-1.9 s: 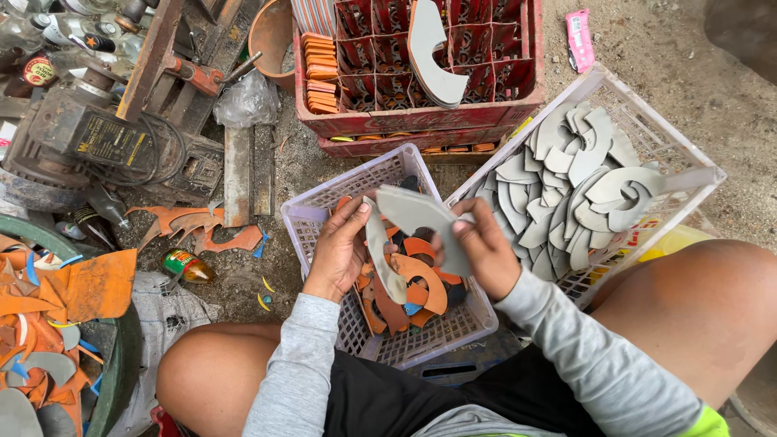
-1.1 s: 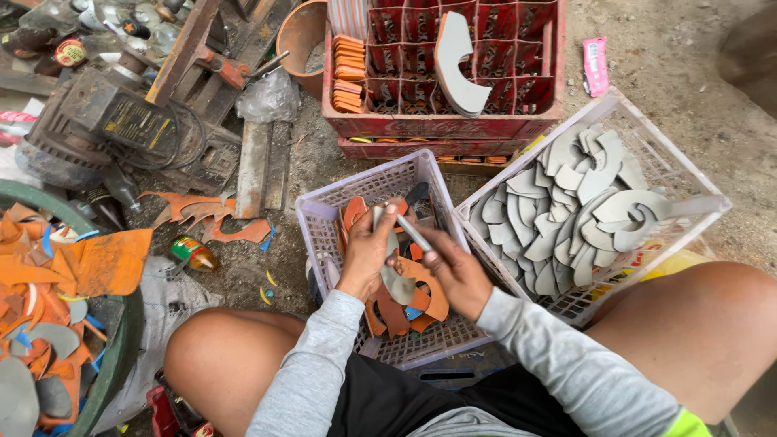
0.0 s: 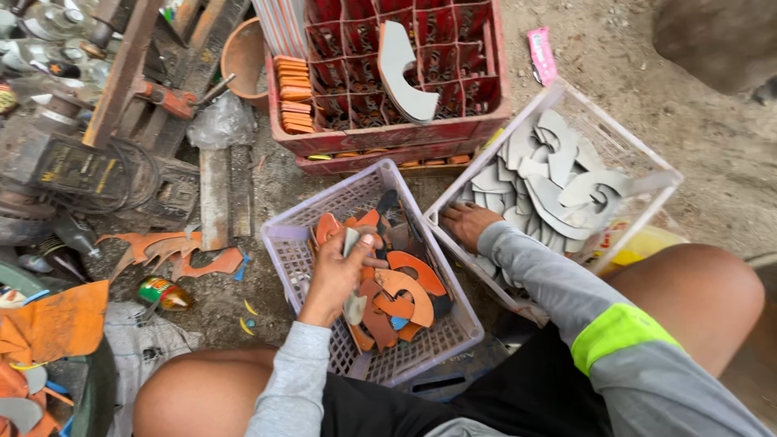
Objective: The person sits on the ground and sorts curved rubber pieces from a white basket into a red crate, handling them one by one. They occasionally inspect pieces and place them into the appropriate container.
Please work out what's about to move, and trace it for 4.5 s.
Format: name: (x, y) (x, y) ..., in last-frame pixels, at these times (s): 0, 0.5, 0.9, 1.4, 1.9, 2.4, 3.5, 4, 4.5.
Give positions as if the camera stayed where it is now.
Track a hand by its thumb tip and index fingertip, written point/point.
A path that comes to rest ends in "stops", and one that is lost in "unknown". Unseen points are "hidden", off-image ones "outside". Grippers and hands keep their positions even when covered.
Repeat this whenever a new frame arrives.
grey curved rubber piece: (352, 273) (356, 269) (357, 286) (352, 283) (349, 290) (348, 288) (380, 286) (364, 285) (364, 264)
pale grey C-shaped rubber piece: hidden hidden hidden hidden hidden hidden (470, 230) (362, 251) (365, 270)
left hand: (367, 238)/(374, 233) (374, 265)/(376, 256) (377, 282)/(375, 266) (369, 275)/(365, 259) (363, 288)/(360, 266) (359, 286)/(356, 266) (393, 245)/(405, 244) (351, 229)/(362, 222) (323, 227)/(355, 224)
right hand: (456, 229)/(438, 212) (512, 248)/(501, 220) (479, 219)/(473, 212) (478, 245)/(463, 234) (455, 231)/(445, 222) (453, 235)/(441, 234) (487, 193)/(483, 199) (380, 288)/(383, 253) (380, 294)/(376, 265)

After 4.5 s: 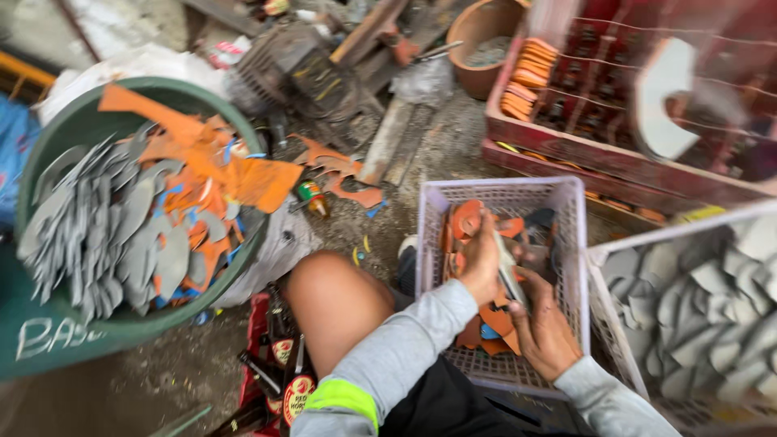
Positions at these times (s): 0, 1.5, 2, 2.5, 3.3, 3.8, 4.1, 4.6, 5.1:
grey curved rubber piece: (505, 267) hidden (515, 252) (441, 221) (611, 254) (645, 233) (596, 270) stops
pale grey C-shaped rubber piece: (511, 273) (518, 247) (554, 250) (623, 267) (751, 299) stops
left hand: (483, 214)/(512, 226) (494, 201)/(528, 207) (512, 212)/(523, 202) (412, 175)/(419, 169) (442, 192)/(451, 189) (470, 209)/(471, 213) (536, 330)/(548, 312) (518, 317)/(510, 308) (534, 344)/(532, 342)
right hand: (512, 302)/(519, 274) (521, 299)/(512, 260) (589, 271)/(581, 252) (692, 278)/(716, 256) (653, 256)/(634, 247) (656, 267)/(662, 256) (612, 290)/(618, 276) (602, 295)/(609, 282) (604, 288)/(611, 276)

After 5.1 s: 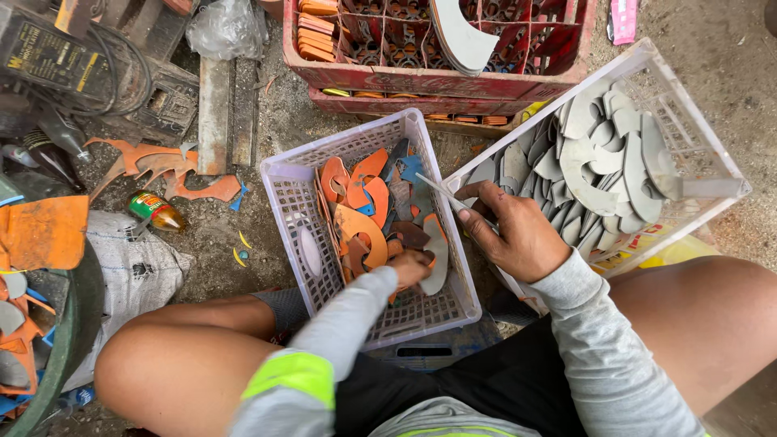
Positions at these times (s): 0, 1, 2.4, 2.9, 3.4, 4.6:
grey curved rubber piece: (447, 197) (381, 232) (379, 222) (438, 87) outside hidden
grey and orange curved rubber piece: (435, 255) (374, 243) (372, 229) (431, 96) outside hidden
left hand: (437, 270)/(437, 268) (349, 199)/(366, 181) (353, 196)/(352, 158) (357, 176)/(362, 142) (383, 183)/(395, 167) (400, 264)/(404, 252)
right hand: (462, 213)/(467, 198) (393, 270)/(385, 234) (395, 289)/(380, 217) (444, 166)/(446, 99) (454, 51)/outside (447, 272)/(445, 240)

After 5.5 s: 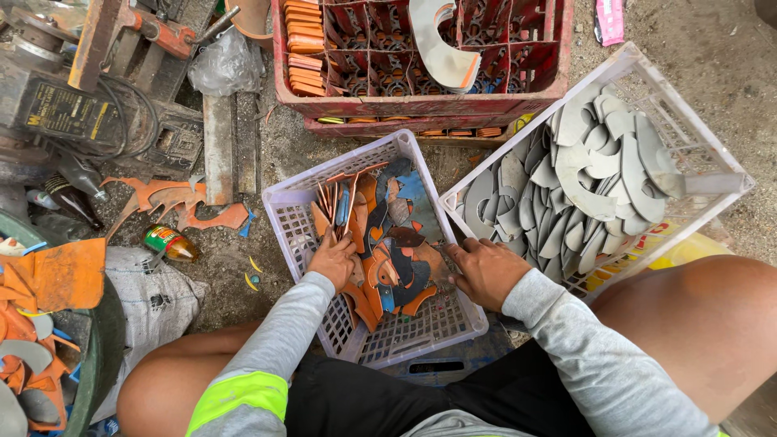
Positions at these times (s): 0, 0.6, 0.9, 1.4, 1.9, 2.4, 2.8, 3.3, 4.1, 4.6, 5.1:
small bunch of grey curved pieces: hidden hidden hidden hidden hidden hidden (610, 175) (607, 159) (546, 185) (403, 253) (400, 262)
left hand: (342, 270)/(344, 268) (385, 248)/(387, 232) (376, 283)/(374, 260) (380, 284)/(377, 262) (383, 288)/(378, 269) (381, 283)/(375, 264) (385, 282)/(380, 264) (384, 284)/(380, 263) (417, 262)/(410, 231) (376, 236)/(383, 216) (371, 231)/(379, 206)
right hand: (451, 279)/(451, 250) (463, 261)/(451, 233) (620, 181)/(629, 161) (562, 176)/(618, 167) (513, 195)/(515, 167) (555, 203)/(600, 157) (569, 183)/(579, 170) (606, 184)/(636, 161) (556, 203)/(563, 180) (419, 296)/(424, 268) (416, 311)/(418, 273)

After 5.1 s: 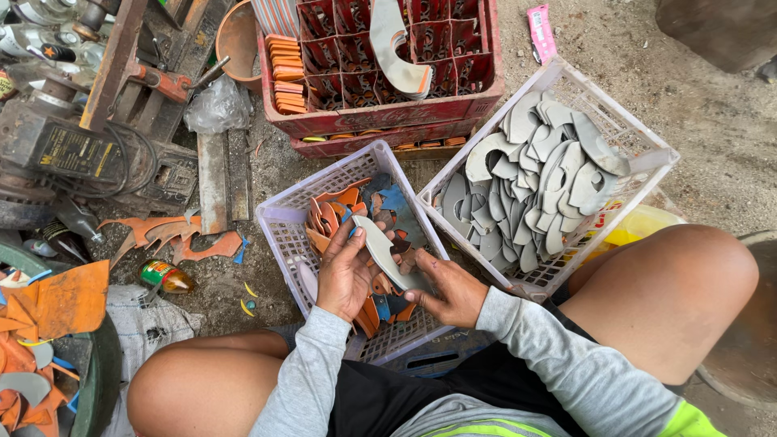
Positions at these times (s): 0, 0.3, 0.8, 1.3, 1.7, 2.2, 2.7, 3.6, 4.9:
small bunch of grey curved pieces: (386, 257) (389, 252) (376, 252) (271, 244) (353, 253) (248, 242) (266, 202) (267, 190) (308, 211)
left hand: (357, 232)/(363, 212) (371, 236)/(371, 209) (348, 224)/(363, 201) (237, 227)/(232, 205) (323, 228)/(323, 210) (219, 222)/(210, 199) (273, 205)/(266, 180) (272, 196)/(268, 172) (289, 195)/(292, 176)
right hand: (405, 298)/(403, 265) (413, 292)/(410, 266) (400, 307)/(396, 275) (436, 234)/(437, 223) (388, 303)/(387, 257) (413, 267)/(411, 252) (374, 255)/(377, 254) (368, 247)/(343, 229) (325, 235)/(319, 206)

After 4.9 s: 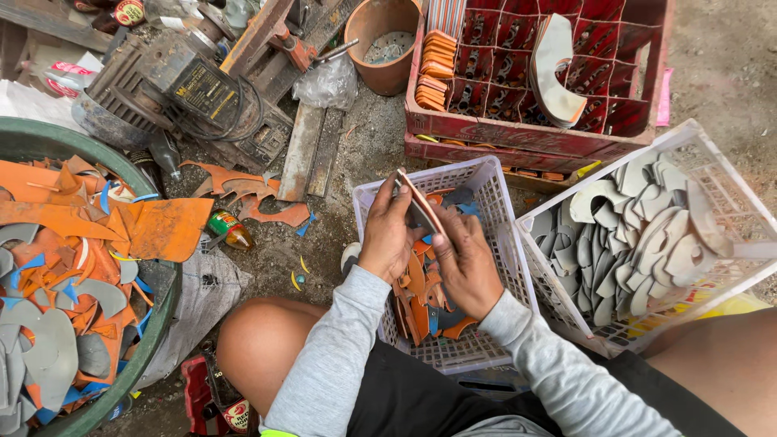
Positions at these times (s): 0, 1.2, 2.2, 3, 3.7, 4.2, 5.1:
stack of grey and orange curved pieces: (549, 76) (549, 76) (549, 76) (551, 65) (473, 174) (497, 215) (451, 35)
small bunch of grey curved pieces: (419, 206) (425, 222) (520, 138) (434, 218) (436, 191) (457, 214) (427, 1)
orange curved rubber piece: (426, 206) (419, 228) (514, 142) (429, 217) (434, 192) (454, 215) (423, 1)
left hand: (402, 186)/(405, 168) (402, 180)/(412, 159) (442, 178)/(439, 158) (443, 178)/(442, 162) (480, 195)/(461, 181) (490, 222)/(478, 207) (451, 57)/(425, 39)
right hand: (438, 234)/(436, 204) (431, 277)/(426, 218) (510, 197)/(520, 139) (534, 116)/(563, 99) (463, 239)/(479, 206) (482, 275)/(498, 221) (559, 225)/(568, 182)

